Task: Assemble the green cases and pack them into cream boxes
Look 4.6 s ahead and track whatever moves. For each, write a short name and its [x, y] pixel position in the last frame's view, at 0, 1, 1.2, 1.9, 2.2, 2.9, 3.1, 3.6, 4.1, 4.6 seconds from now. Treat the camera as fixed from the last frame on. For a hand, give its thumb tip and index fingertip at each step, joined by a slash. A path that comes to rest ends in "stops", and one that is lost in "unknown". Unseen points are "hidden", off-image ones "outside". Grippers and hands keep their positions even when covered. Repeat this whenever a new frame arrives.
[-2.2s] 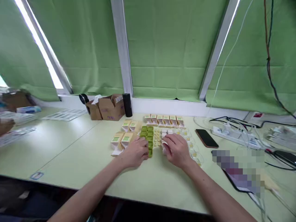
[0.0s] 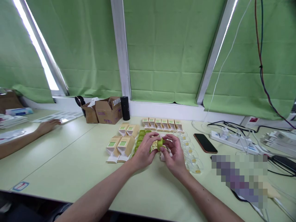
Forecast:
green case shell: [160, 144] [147, 130] [147, 130] [147, 131] [148, 131] [151, 133] [151, 133] [152, 133] [155, 136] [158, 141]
small cream plastic ring clip: hidden hidden hidden [158, 144] [163, 140] [166, 136] [167, 134] [165, 136] [164, 139] [161, 141]
left hand: [158, 148]/[162, 141] [147, 133]/[147, 129] [146, 132]/[147, 128] [145, 133]/[146, 129] [146, 133]/[148, 128] [149, 135]/[150, 130] [149, 135]/[151, 130] [150, 136]/[151, 131] [153, 138]/[155, 132] [157, 143]/[160, 135]
right hand: [162, 146]/[166, 137] [160, 151]/[158, 151] [158, 152]/[157, 151] [161, 146]/[157, 148] [163, 139]/[165, 139] [166, 137]/[166, 134] [168, 135]/[167, 136] [165, 137]/[166, 134] [165, 138]/[165, 136] [164, 142]/[159, 141]

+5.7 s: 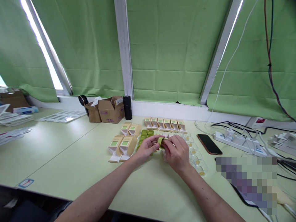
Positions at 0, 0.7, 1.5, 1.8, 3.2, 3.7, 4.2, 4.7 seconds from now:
left hand: [161, 145]/[164, 137] [158, 141]/[160, 133] [155, 138]/[154, 143] [157, 141]/[156, 142] [158, 140]/[156, 143] [156, 139]/[155, 142] [155, 138]/[155, 140] [159, 146]/[160, 135]
right hand: [164, 142]/[162, 143] [167, 145]/[164, 135] [163, 146]/[162, 136] [164, 146]/[161, 136] [163, 146]/[161, 136] [164, 146]/[162, 136] [166, 145]/[163, 134] [164, 146]/[162, 138]

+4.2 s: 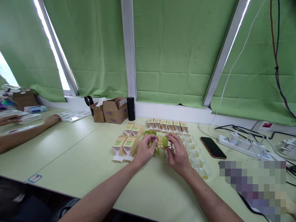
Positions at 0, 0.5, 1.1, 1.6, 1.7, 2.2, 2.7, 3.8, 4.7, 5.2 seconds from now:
green case shell: [165, 142] [164, 143] [164, 142] [163, 142] [163, 142] [164, 142] [169, 138] [161, 140] [155, 133] [155, 133]
left hand: [158, 139]/[158, 141] [162, 148]/[163, 137] [162, 147]/[164, 138] [162, 147]/[163, 137] [162, 147]/[163, 137] [162, 148]/[163, 137] [159, 145]/[162, 136] [162, 145]/[161, 134] [154, 136]/[154, 131] [153, 135]/[153, 131]
right hand: [169, 146]/[166, 135] [167, 148]/[166, 139] [167, 148]/[161, 142] [167, 148]/[161, 144] [167, 148]/[161, 144] [167, 148]/[162, 143] [173, 138]/[170, 144] [176, 136]/[170, 142] [168, 164]/[169, 156] [170, 161]/[168, 156]

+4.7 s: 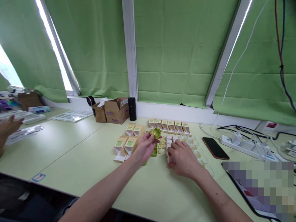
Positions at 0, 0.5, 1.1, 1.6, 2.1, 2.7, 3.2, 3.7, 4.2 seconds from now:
green case shell: [156, 133] [156, 134] [157, 134] [156, 134] [156, 134] [157, 134] [160, 137] [162, 139] [164, 140]
white rounded cube insert: [170, 160] [169, 159] [179, 138] [173, 134] [172, 139] [169, 138] [167, 140] stops
left hand: [155, 136]/[155, 131] [154, 136]/[155, 131] [155, 136]/[155, 131] [155, 136]/[154, 130] [155, 137]/[154, 130] [157, 138]/[155, 128] [163, 143]/[161, 132] [164, 146]/[162, 135] [164, 147]/[163, 136]
right hand: [170, 164]/[171, 156] [172, 161]/[170, 156] [183, 135]/[180, 140] [177, 133]/[173, 133] [170, 141]/[171, 135] [168, 140]/[169, 134] [166, 139]/[164, 139] stops

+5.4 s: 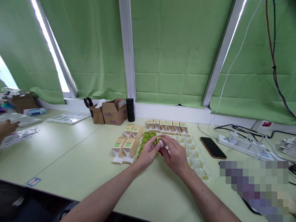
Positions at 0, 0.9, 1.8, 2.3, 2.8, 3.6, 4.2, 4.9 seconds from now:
green case shell: [159, 141] [158, 141] [157, 142] [157, 142] [158, 142] [160, 139] [152, 137] [152, 135]
white rounded cube insert: [161, 144] [160, 144] [159, 144] [159, 143] [161, 144] [164, 139] [155, 133] [155, 132]
clear plastic cover with yellow sticker: hidden hidden hidden hidden hidden hidden [192, 169] [174, 141]
left hand: [162, 143]/[164, 137] [161, 143]/[162, 135] [164, 144]/[162, 136] [163, 144]/[163, 137] [163, 145]/[161, 135] [160, 144]/[159, 135] [153, 134]/[154, 134] [153, 134]/[154, 134]
right hand: [165, 146]/[160, 138] [164, 147]/[158, 138] [164, 148]/[159, 139] [163, 147]/[158, 139] [163, 148]/[161, 137] [163, 140]/[164, 139] [188, 159]/[187, 161] [181, 140]/[178, 141]

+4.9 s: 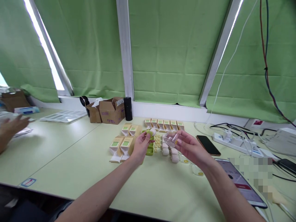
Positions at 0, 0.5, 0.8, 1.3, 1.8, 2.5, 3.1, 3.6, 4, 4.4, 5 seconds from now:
green case shell: [149, 134] [148, 133] [149, 133] [151, 134] [153, 137] [155, 137] [156, 138] [159, 135] [160, 136] [160, 136] [165, 135]
white rounded cube insert: [153, 131] [152, 131] [152, 131] [154, 132] [155, 135] [158, 138] hidden hidden hidden hidden hidden
clear plastic cover with yellow sticker: [172, 139] [166, 135] [165, 137] [166, 139] [163, 140] [162, 140] [161, 140] [159, 142] [160, 142] [160, 140] [165, 139]
left hand: [151, 133]/[152, 133] [149, 132]/[151, 132] [149, 133]/[151, 132] [151, 135]/[151, 132] [155, 138]/[154, 133] [158, 139]/[155, 135] [158, 140]/[157, 135] [156, 140]/[154, 133] [159, 142]/[157, 133] [158, 140]/[157, 133] [154, 138]/[154, 133]
right hand: [178, 138]/[175, 140] [170, 133]/[168, 133] [167, 133]/[168, 130] [161, 142]/[166, 131] [160, 143]/[163, 133] [159, 144]/[161, 135] [158, 144]/[160, 135] [161, 140]/[163, 132] [163, 138]/[162, 133] [162, 139]/[162, 132] [168, 137]/[167, 135]

